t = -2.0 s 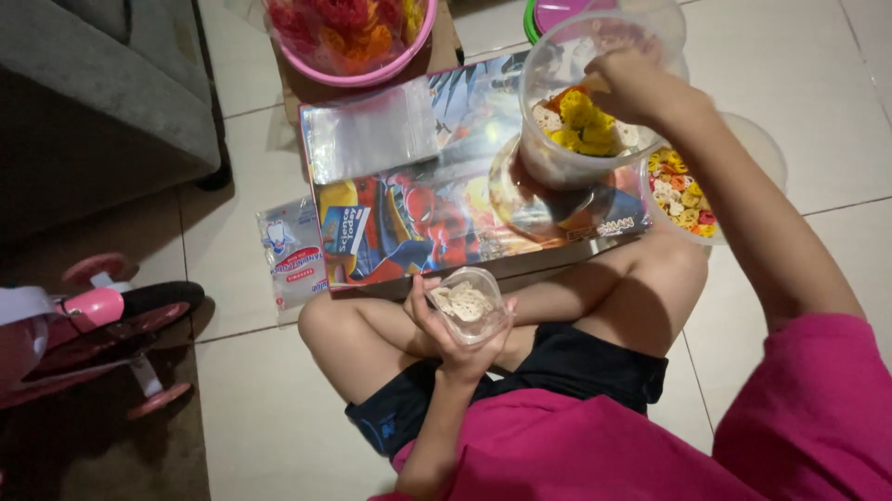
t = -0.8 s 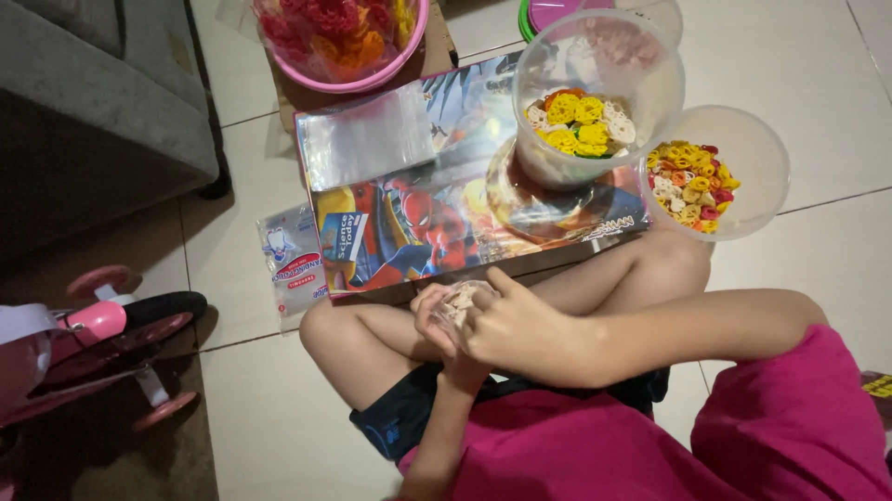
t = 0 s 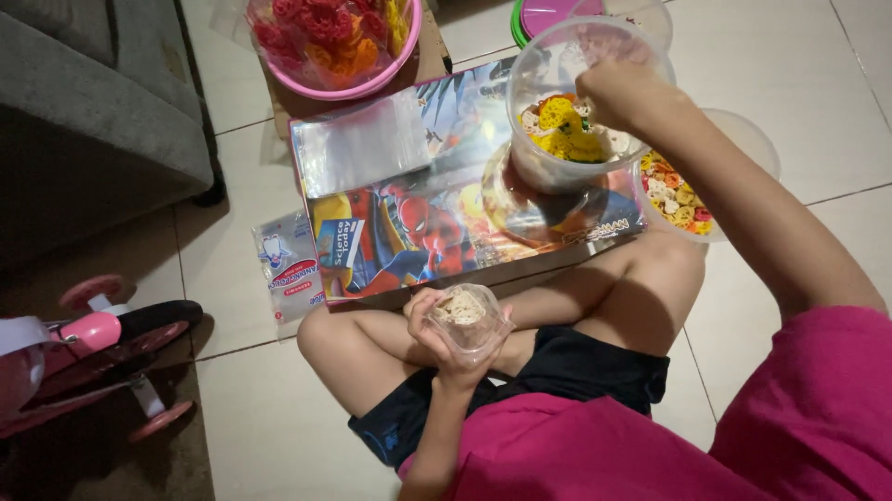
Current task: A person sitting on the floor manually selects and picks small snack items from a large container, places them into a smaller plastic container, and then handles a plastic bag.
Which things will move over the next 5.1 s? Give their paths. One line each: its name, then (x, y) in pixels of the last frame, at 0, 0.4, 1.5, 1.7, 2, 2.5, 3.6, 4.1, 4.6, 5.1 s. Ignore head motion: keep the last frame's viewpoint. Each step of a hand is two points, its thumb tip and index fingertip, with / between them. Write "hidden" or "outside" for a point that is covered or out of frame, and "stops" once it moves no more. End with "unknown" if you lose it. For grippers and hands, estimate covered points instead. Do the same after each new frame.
clear zip bag of white and yellow snacks: (467, 317) (467, 321) (441, 318) (429, 319) (455, 327) (459, 333) (467, 321) (414, 311) (429, 308) (463, 310)
yellow wheel-shaped snack: hidden hidden hidden (584, 129) (546, 148) (453, 323) hidden hidden hidden hidden
yellow wheel-shaped snack: hidden hidden hidden hidden hidden hidden hidden hidden (556, 117) (483, 287)
left hand: (508, 313)/(431, 294) (500, 309)/(426, 300) (450, 308)/(380, 296) (467, 316)/(384, 295) (495, 318)/(409, 316) (504, 325)/(417, 321) (512, 325)/(429, 304) (454, 301)/(355, 313) (462, 311)/(360, 284) (501, 304)/(416, 308)
right hand: (601, 114)/(586, 100) (493, 322)/(443, 272) (586, 144)/(571, 133) (598, 129)/(584, 112) (569, 166)/(561, 140) (497, 286)/(493, 276) (492, 325)/(490, 316) (498, 192)/(476, 188) (569, 116)/(553, 101) (512, 298)/(491, 260)

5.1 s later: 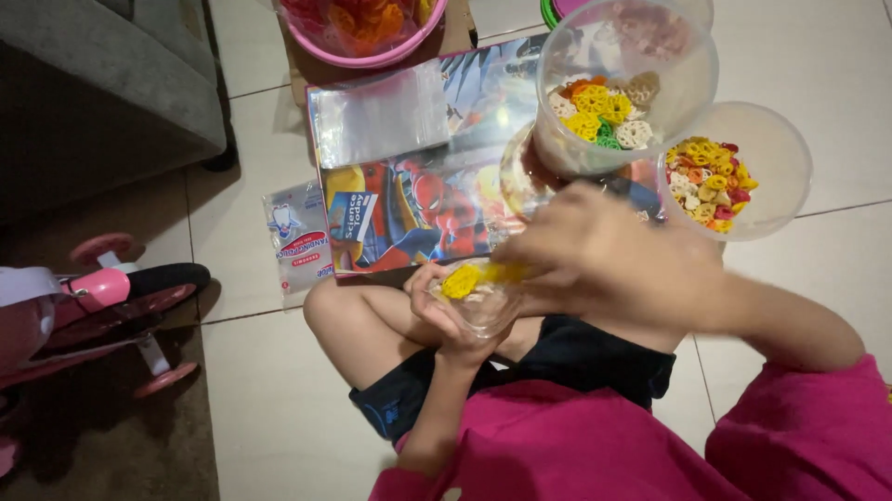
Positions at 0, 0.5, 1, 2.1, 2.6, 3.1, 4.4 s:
clear zip bag of white and yellow snacks: (474, 295) (451, 300) (482, 280) (467, 287) (451, 283) (468, 284) (471, 286)
yellow wheel-shaped snack: (499, 273) (464, 305) hidden hidden hidden hidden hidden
left hand: (512, 291)/(427, 290) (503, 291)/(404, 278) (481, 306)/(457, 254) (537, 328)/(391, 226) (501, 285)/(412, 233) (512, 294)/(432, 238) (507, 324)/(426, 256)
right hand: (528, 285)/(509, 245) (497, 345)/(490, 273) (497, 326)/(478, 259) (476, 294)/(475, 250) (575, 149)/(568, 107) (586, 105)/(588, 97) (502, 295)/(490, 256)

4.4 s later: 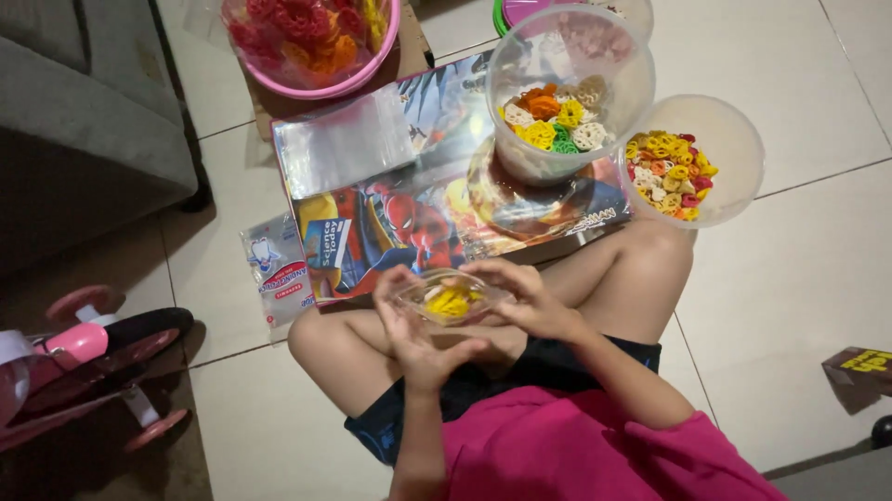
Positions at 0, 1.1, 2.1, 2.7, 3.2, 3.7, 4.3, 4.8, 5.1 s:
clear zip bag of white and yellow snacks: (450, 299) (484, 274) (475, 276) (478, 284) (458, 286) (452, 248) (458, 247) (448, 250) (456, 253)
yellow wheel-shaped snack: (538, 135) (538, 135) (538, 135) (538, 135) (538, 135) (537, 124) (464, 198) (450, 222) (451, 241)
left hand: (488, 334)/(403, 274) (477, 300)/(451, 246) (471, 294)/(457, 271) (476, 305)/(457, 269) (436, 296)/(424, 271) (433, 254)/(416, 234) (455, 253)/(400, 225) (499, 237)/(419, 228) (486, 248)/(429, 235)
right hand: (482, 305)/(466, 268) (516, 224)/(511, 227) (480, 306)/(480, 247) (492, 265)/(497, 257) (548, 129)/(543, 108) (553, 131)/(540, 111) (483, 199)/(466, 187) (469, 231)/(457, 215) (462, 246)/(464, 230)

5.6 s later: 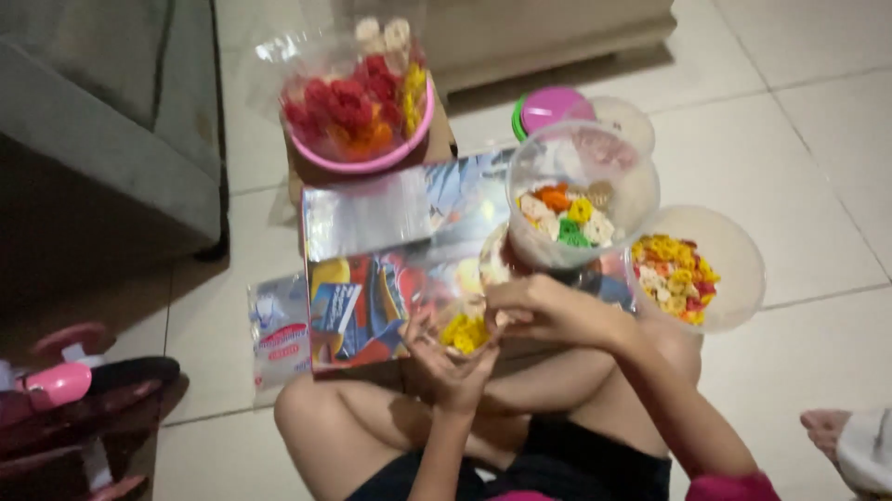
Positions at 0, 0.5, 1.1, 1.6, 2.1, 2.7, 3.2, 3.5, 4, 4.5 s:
clear zip bag of white and yellow snacks: (461, 328) (478, 339) (486, 352) (499, 349) (490, 354) (494, 357) stops
left hand: (495, 332)/(423, 309) (460, 326)/(453, 323) (465, 343)/(459, 339) (485, 357)/(479, 340) (481, 355)/(473, 345) (495, 368)/(492, 348) (496, 375)/(493, 351) (487, 364)/(485, 349) stops
right hand: (504, 335)/(484, 312) (526, 325)/(486, 312) (515, 327)/(515, 313) (522, 335)/(524, 330) (506, 352)/(509, 335) (515, 360)/(514, 347) (511, 368)/(507, 353) (524, 352)/(526, 340) (530, 348)/(535, 337) (533, 344)/(535, 342)

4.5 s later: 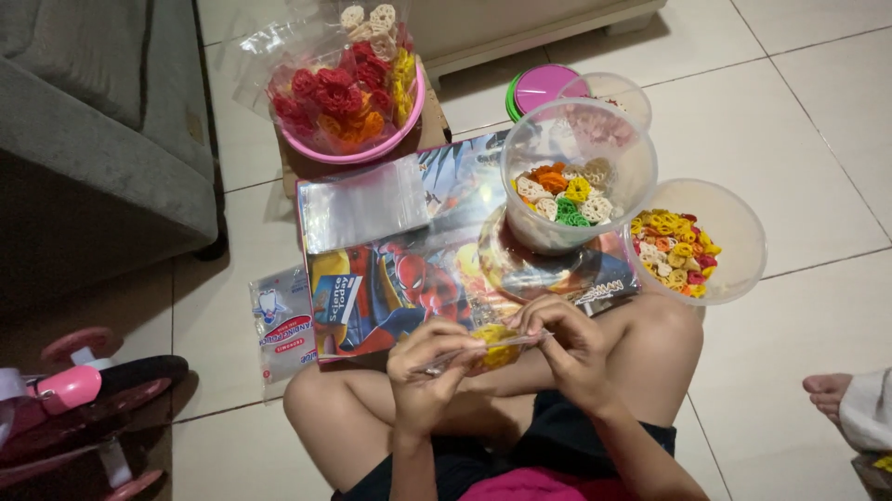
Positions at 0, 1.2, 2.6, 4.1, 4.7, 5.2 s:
clear zip bag of white and yellow snacks: (491, 348) (503, 336) (476, 360) (408, 213) (335, 109) (305, 63)
clear zip bag: hidden hidden hidden (346, 218) (226, 375) (195, 425)
left hand: (482, 355)/(481, 342) (478, 341)/(461, 346) (464, 345)/(459, 354) (339, 236)/(329, 238) (234, 364)/(219, 362) (215, 407)/(214, 411)
right hand: (526, 334)/(528, 332) (533, 335)/(539, 333) (490, 366)/(490, 342) (417, 241)/(425, 195) (346, 122)/(361, 91) (348, 4)/outside

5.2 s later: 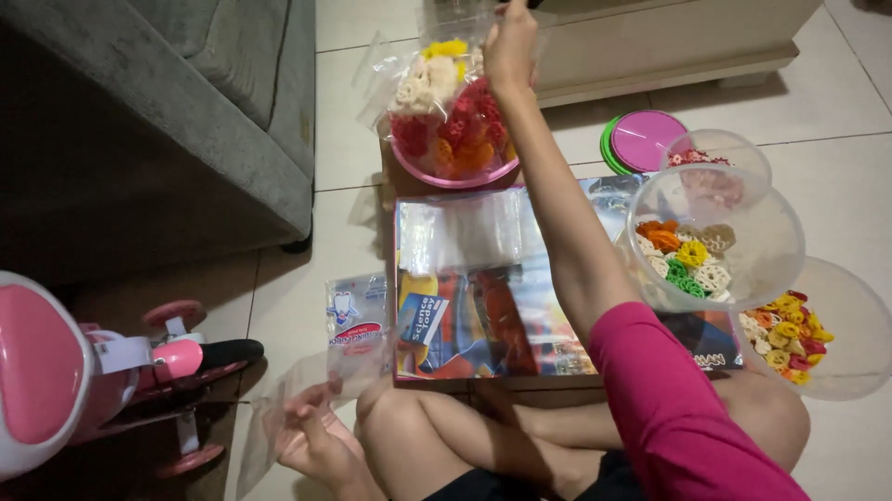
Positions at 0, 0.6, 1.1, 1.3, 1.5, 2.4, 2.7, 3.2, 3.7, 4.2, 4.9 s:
clear zip bag of white and yellow snacks: (435, 75) (413, 82) (470, 26) (475, 23) (431, 41) (474, 61) stops
clear zip bag: (290, 415) (307, 415) (294, 429) (291, 427) (300, 420) (545, 378) (563, 380) (569, 386) (581, 390) (591, 390) (561, 396)
left hand: (308, 400)/(307, 404) (301, 410)/(297, 414) (280, 435)/(303, 432) (275, 444)/(308, 440) (282, 431)/(313, 425) (527, 393)/(521, 343) (610, 417)/(532, 347) (606, 416)/(558, 339) (618, 423)/(574, 344) (610, 427)/(587, 352) (587, 420)/(548, 352)
right hand: (488, 23)/(487, 6) (429, 129)/(421, 64) (517, 45)/outside (521, 52)/(460, 18) (484, 108)/(448, 48) (573, 376)/(562, 370) (582, 372)/(581, 366) (587, 381)/(589, 382) (599, 427)/(597, 382) (628, 403)/(598, 370) (697, 233)/(702, 231)

